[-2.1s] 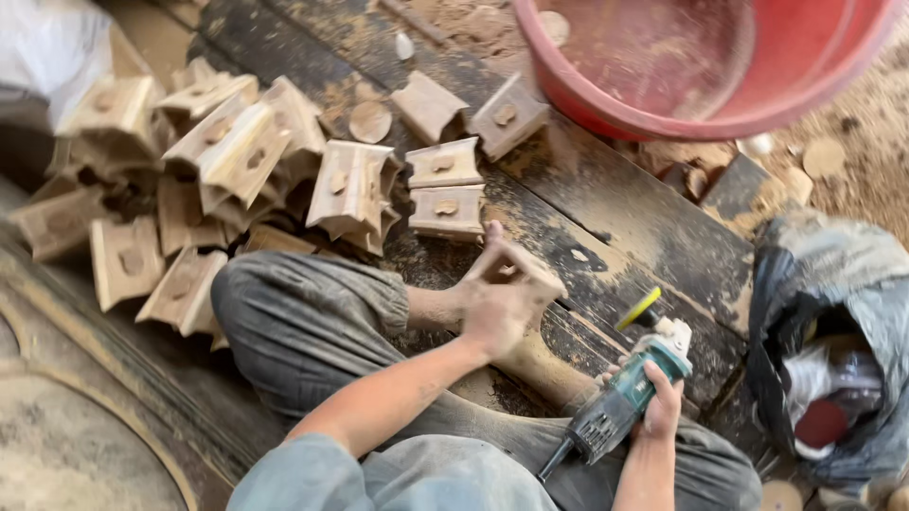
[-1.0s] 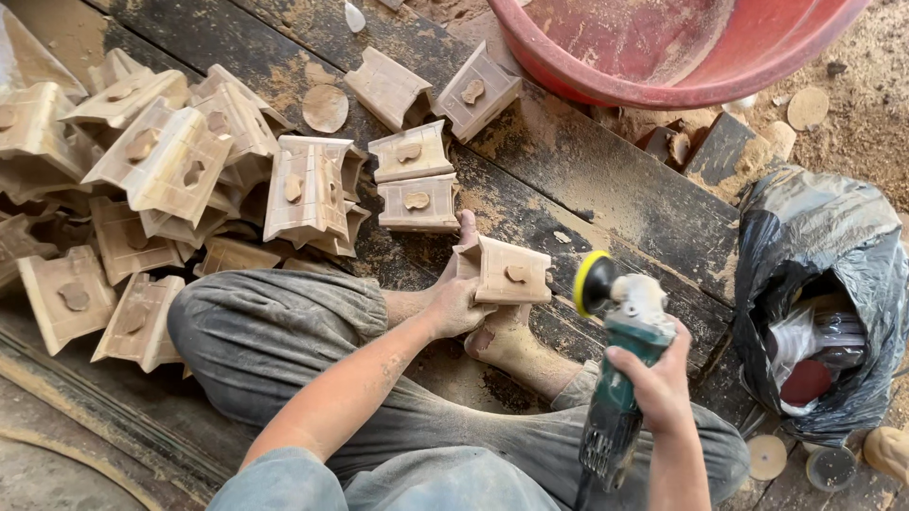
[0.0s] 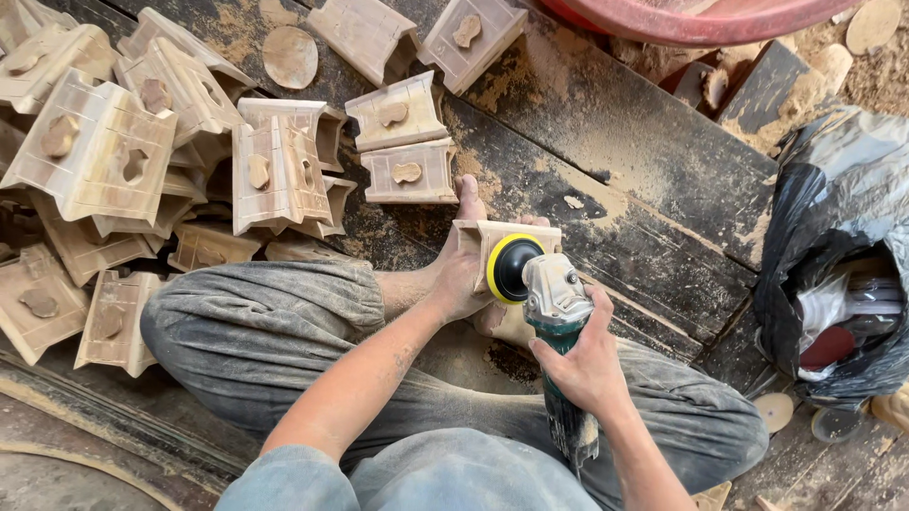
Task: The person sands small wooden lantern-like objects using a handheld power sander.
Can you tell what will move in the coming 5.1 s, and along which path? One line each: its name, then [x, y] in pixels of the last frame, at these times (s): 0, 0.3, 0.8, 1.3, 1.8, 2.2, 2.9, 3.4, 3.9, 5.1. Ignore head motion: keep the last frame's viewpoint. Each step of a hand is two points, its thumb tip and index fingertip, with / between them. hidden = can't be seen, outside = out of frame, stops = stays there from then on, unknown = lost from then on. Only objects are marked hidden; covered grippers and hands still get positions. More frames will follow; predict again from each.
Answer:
teal power sander with yellow disc: [561, 334] [563, 331] [584, 341] [558, 338] [571, 340] [580, 346] [566, 337] [594, 341] [560, 330] [579, 328]
left hand: [516, 286]/[482, 235] [503, 299]/[499, 277] [508, 291]/[501, 275] [511, 290]/[502, 271] [510, 286]/[499, 270] [526, 282]/[492, 201] [530, 273]/[478, 190] [536, 270]/[491, 180] [530, 275]/[484, 195] [533, 269]/[495, 192]
right hand: [537, 340]/[587, 285] [539, 340]/[593, 288] [563, 341]/[617, 295] [534, 343]/[585, 292] [546, 346]/[600, 298] [552, 348]/[605, 300] [544, 343]/[593, 294] [574, 340]/[632, 301] [537, 338]/[588, 289] [562, 334]/[609, 287]

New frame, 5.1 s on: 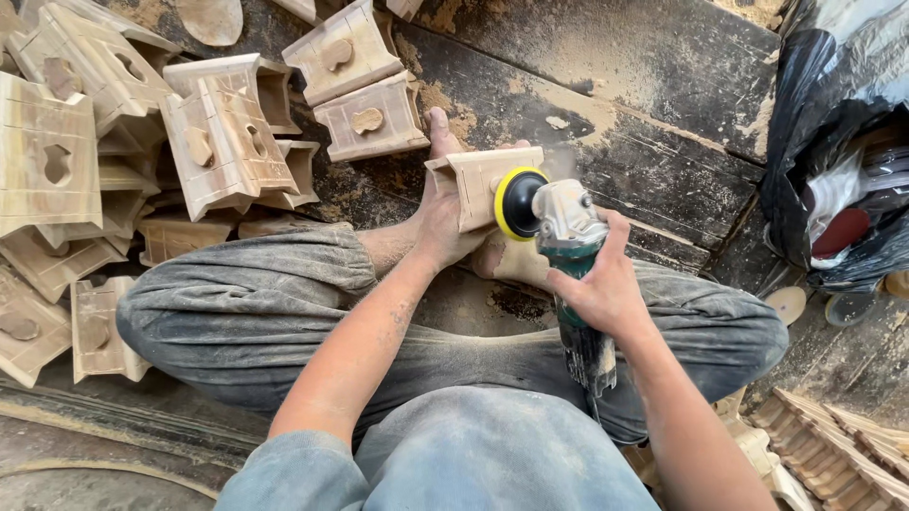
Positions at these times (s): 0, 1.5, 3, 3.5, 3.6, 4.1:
teal power sander with yellow disc: [574, 261] [555, 269] [645, 301] [648, 300] [650, 307] [651, 325]
carved wooden lantern piece: [483, 185] [478, 191] [483, 194] [490, 216] [523, 263] [547, 312]
left hand: [517, 207]/[462, 128] [519, 215]/[435, 130] [489, 232]/[489, 215] [522, 284]/[501, 241] [506, 336]/[519, 250] [447, 322]/[425, 172]
right hand: [556, 270]/[600, 212] [536, 280]/[578, 215] [632, 289]/[700, 260] [633, 297]/[696, 266] [634, 302]/[694, 271] [633, 310]/[699, 276]

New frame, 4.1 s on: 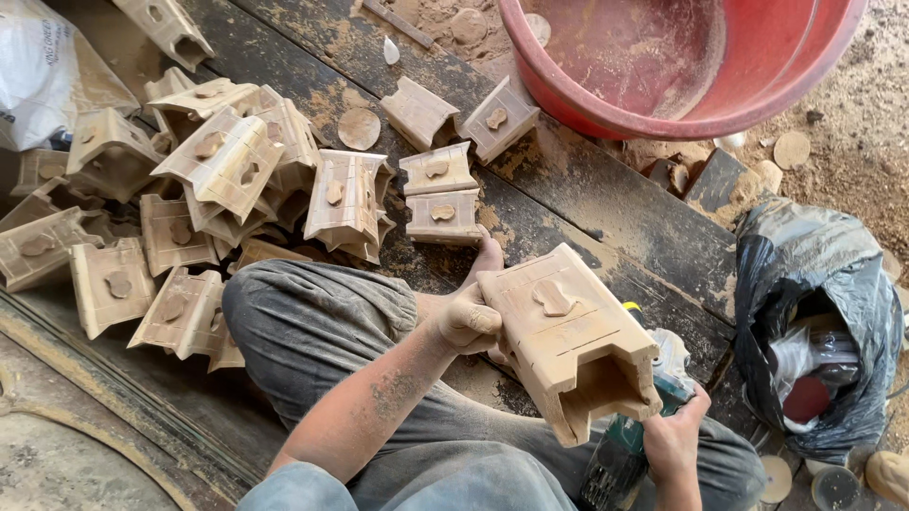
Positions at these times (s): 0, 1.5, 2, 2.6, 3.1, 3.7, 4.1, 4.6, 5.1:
teal power sander with yellow disc: [646, 414] [593, 358] [572, 343] [582, 346] [641, 379] [632, 377] [607, 370] [614, 337] [635, 373]
carved wooden lantern piece: [571, 338] [509, 279] [501, 281] [504, 280] [523, 283] [557, 324] [589, 306] outside outside
left hand: [499, 323]/[500, 229] [512, 314]/[501, 299] [509, 315]/[501, 294] [512, 312]/[502, 290] [538, 295]/[526, 272] [537, 325]/[522, 229] [625, 327]/[583, 272] outside outside
right hand: [631, 394]/[686, 379] [576, 359]/[617, 324] [551, 338]/[592, 302] [561, 338]/[606, 309] [632, 356]/[658, 356] [635, 356]/[632, 350] [613, 343]/[635, 341] [626, 334]/[646, 335] [658, 369]/[660, 353]

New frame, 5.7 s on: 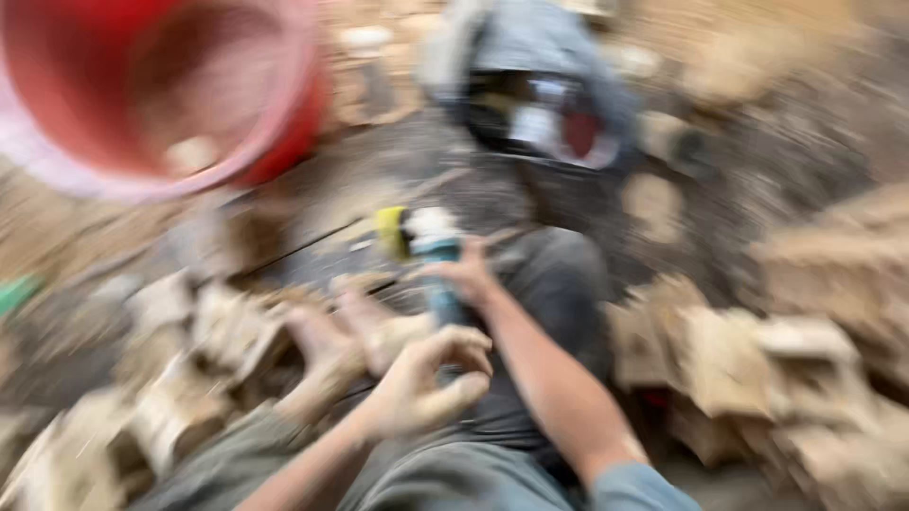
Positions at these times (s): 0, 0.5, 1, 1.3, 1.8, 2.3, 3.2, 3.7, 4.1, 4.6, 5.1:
teal power sander with yellow disc: [438, 270] [433, 279] [439, 274] [434, 273] [441, 271] [444, 268] [359, 303] [420, 260] [412, 273] [445, 182] [443, 218]
small carved wooden lantern piece: [248, 335] [248, 335] [247, 323] [236, 335] [203, 346] [208, 349] [315, 316] [310, 318] [305, 321] [314, 299] [288, 317]
left hand: [485, 381]/[491, 351] [277, 358]/[231, 328] [273, 353]/[239, 321] [264, 361]/[222, 336] [265, 380]/[197, 347] [231, 360]/[231, 322] [346, 333]/[290, 295] [345, 335]/[290, 298] [342, 331]/[289, 296] [350, 316]/[300, 283] [294, 325]/[267, 292]
right hand: [421, 273]/[425, 252] [414, 267]/[419, 257] [419, 260]/[431, 244] [416, 261]/[422, 256] [423, 259]/[426, 252] [428, 257]/[429, 251] [279, 378]/[217, 354] [402, 249]/[404, 221] [389, 264]/[399, 233] [395, 274]/[402, 260] [402, 299]/[392, 282]

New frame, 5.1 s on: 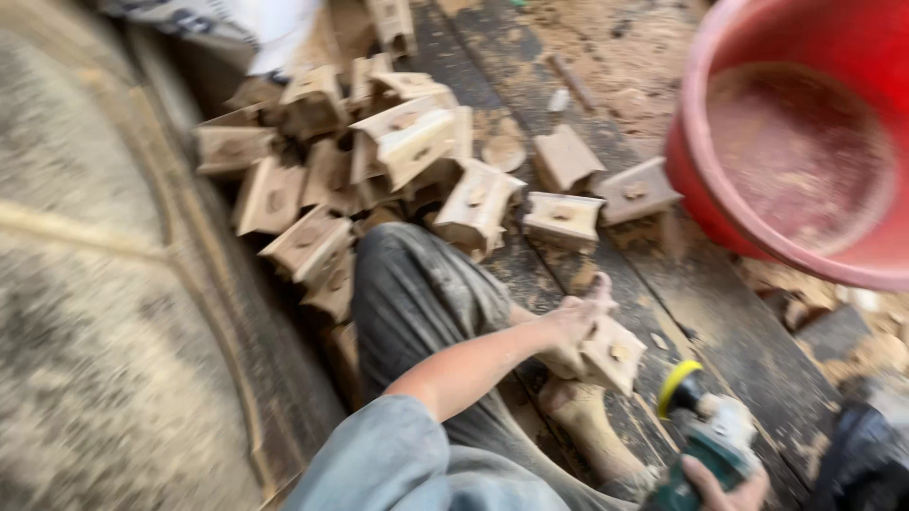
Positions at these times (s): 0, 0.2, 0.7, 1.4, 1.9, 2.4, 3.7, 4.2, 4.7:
teal power sander with yellow disc: [713, 451] [689, 454] [675, 437] [666, 448] [666, 448] [669, 452] [634, 417] [649, 434] [682, 481]
small carved wooden lantern piece: [611, 352] [608, 358] [612, 364] [595, 354] [592, 353] [608, 348] [596, 346] [592, 347] [580, 354]
left hand: [588, 343]/[605, 300] [575, 383]/[601, 283] [589, 390]/[618, 322] [569, 376]/[587, 319] [572, 377]/[589, 323] [597, 375]/[612, 323] [573, 370]/[589, 320] [561, 367]/[582, 318] [617, 371]/[625, 345]
right hand: [590, 400]/[604, 385] [663, 468]/[717, 455] [648, 449]/[703, 439] [652, 442]/[698, 431] [648, 446]/[701, 431] [652, 449]/[706, 437] [613, 412]/[666, 390] [632, 430]/[685, 418] [662, 465]/[724, 464]

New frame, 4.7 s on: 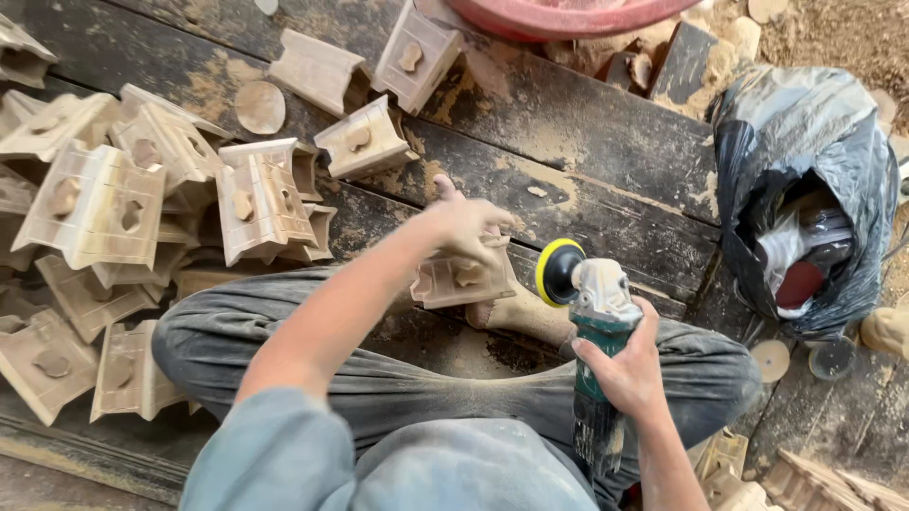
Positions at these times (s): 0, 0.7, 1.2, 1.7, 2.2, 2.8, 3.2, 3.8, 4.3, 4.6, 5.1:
teal power sander with yellow disc: [601, 338] [609, 351] [573, 327] [531, 306] [548, 308] [533, 306] [547, 308] [529, 306] [544, 310] [554, 311] [527, 308]
small carved wooden lantern piece: [464, 273] [484, 242] [480, 248] [471, 244] stops
left hand: [501, 271]/[504, 229] [483, 272]/[454, 202] [472, 280]/[453, 207] [474, 285]/[448, 210] [472, 279]/[448, 208] [475, 282]/[450, 211] [475, 281]/[450, 211] [472, 280]/[449, 211] [478, 281]/[449, 212] [480, 275]/[451, 206] [482, 285]/[452, 210]
right hand: [576, 339]/[631, 294] [592, 346]/[641, 300] [547, 322]/[592, 275] [508, 309]/[548, 256] [530, 304]/[571, 262] [515, 313]/[552, 259] [527, 308]/[568, 262] [509, 312]/[548, 258] [525, 310]/[566, 263] [534, 306]/[575, 267] [508, 315]/[546, 264]

